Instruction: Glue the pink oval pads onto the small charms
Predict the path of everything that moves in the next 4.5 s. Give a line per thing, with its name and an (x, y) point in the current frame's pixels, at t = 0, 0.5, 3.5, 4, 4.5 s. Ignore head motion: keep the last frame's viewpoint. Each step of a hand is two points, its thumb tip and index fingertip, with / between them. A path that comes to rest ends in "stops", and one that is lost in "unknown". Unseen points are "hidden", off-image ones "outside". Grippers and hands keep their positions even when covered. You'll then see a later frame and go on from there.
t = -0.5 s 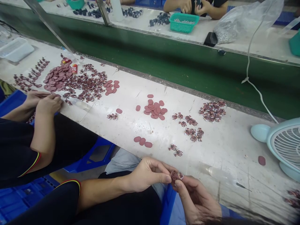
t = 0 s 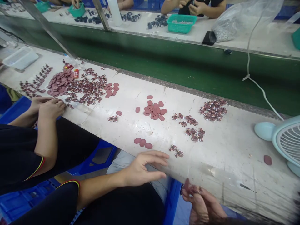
pink oval pad: (199, 200) (216, 216) hidden hidden hidden
small dark red metallic charm: (203, 202) (220, 220) hidden hidden hidden
pink oval pad: (149, 146) hidden (177, 180) (177, 179) (172, 172)
left hand: (166, 179)/(167, 168) (150, 149)/(153, 148) (174, 181)/(180, 174) (174, 180)/(179, 173) (170, 173)/(174, 167)

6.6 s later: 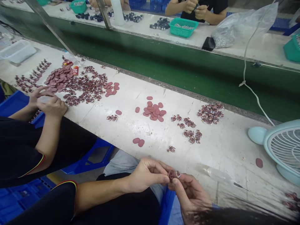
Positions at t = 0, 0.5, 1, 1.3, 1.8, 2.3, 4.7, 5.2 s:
pink oval pad: (172, 176) (197, 198) (216, 214) (211, 207) (212, 208) hidden hidden hidden
small dark red metallic charm: (176, 175) (201, 199) (219, 217) (214, 210) (214, 210) hidden hidden hidden
pink oval pad: (141, 142) (141, 142) (146, 143) (146, 143) (149, 143) (159, 160) (172, 176) (170, 173)
left hand: (171, 183)/(167, 179) (153, 167)/(157, 161) (142, 147)/(147, 146) (144, 145)/(150, 144) (144, 144)/(149, 142) (154, 159)/(158, 156) (170, 177)/(175, 171) (168, 175)/(173, 169)

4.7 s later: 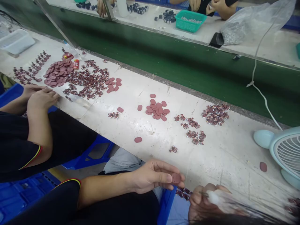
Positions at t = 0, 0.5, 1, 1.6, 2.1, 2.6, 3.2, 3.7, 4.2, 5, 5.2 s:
pink oval pad: (176, 179) (174, 176) (158, 157) (162, 159) (162, 159) (170, 173) (170, 174) (200, 204) (218, 223) (216, 212) (215, 211)
small dark red metallic charm: (173, 149) (173, 149) (173, 149) (184, 161) (179, 168) (176, 179) (175, 174) (205, 208) outside (219, 217) (218, 216)
left hand: (173, 180)/(178, 173) (171, 177)/(176, 170) (157, 157)/(161, 154) (162, 160)/(164, 156) (163, 160)/(165, 156) (168, 179)/(171, 169) (169, 183)/(164, 178) (161, 175)/(164, 165) (137, 144)/(138, 141) (137, 141)/(136, 137) (137, 140)/(135, 137)

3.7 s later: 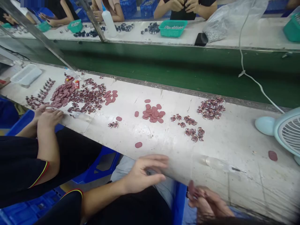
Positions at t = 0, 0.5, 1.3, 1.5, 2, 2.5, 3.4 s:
pink oval pad: (212, 206) outside (234, 214) (233, 213) (226, 211) (227, 211) hidden
small dark red metallic charm: (219, 211) outside (241, 222) (240, 221) (233, 217) (234, 217) hidden
left hand: (163, 177)/(165, 167) (138, 149)/(139, 147) (138, 146)/(137, 143) (138, 146)/(136, 143) (137, 146)/(137, 143) (137, 146)/(137, 143) (140, 142)/(146, 142)

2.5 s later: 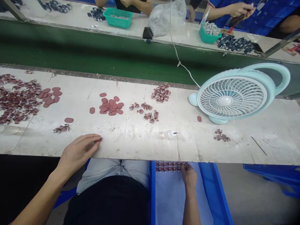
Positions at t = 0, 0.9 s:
left hand: (99, 142)/(100, 141) (103, 138)/(110, 136)
right hand: (181, 160)/(183, 166) (151, 144)/(154, 139)

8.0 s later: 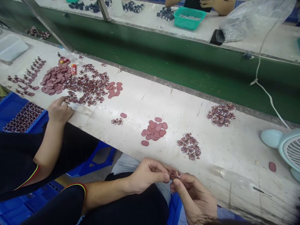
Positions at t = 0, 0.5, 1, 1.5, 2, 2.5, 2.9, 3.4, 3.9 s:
pink oval pad: (172, 175) (182, 178) outside (210, 209) (210, 207) (213, 206) hidden hidden hidden
small dark red metallic charm: (177, 174) (188, 180) outside (212, 213) (211, 210) (214, 208) hidden hidden hidden
pink oval pad: hidden hidden hidden hidden (162, 132) (162, 132) (163, 133) (166, 139) (177, 175)
left hand: (172, 179)/(168, 179) (174, 172)/(172, 169) (161, 134)/(162, 136) (158, 132)/(161, 132) (158, 131)/(162, 130) (161, 132)/(161, 136) (163, 133)/(163, 134) (168, 142)/(171, 137) (182, 179)/(179, 173)
right hand: (172, 181)/(175, 178) (188, 184)/(189, 181) outside (206, 205)/(209, 206) (205, 203)/(208, 204) (208, 204)/(212, 206) (202, 200)/(204, 204) (202, 199)/(204, 203) (240, 214)/(221, 201)

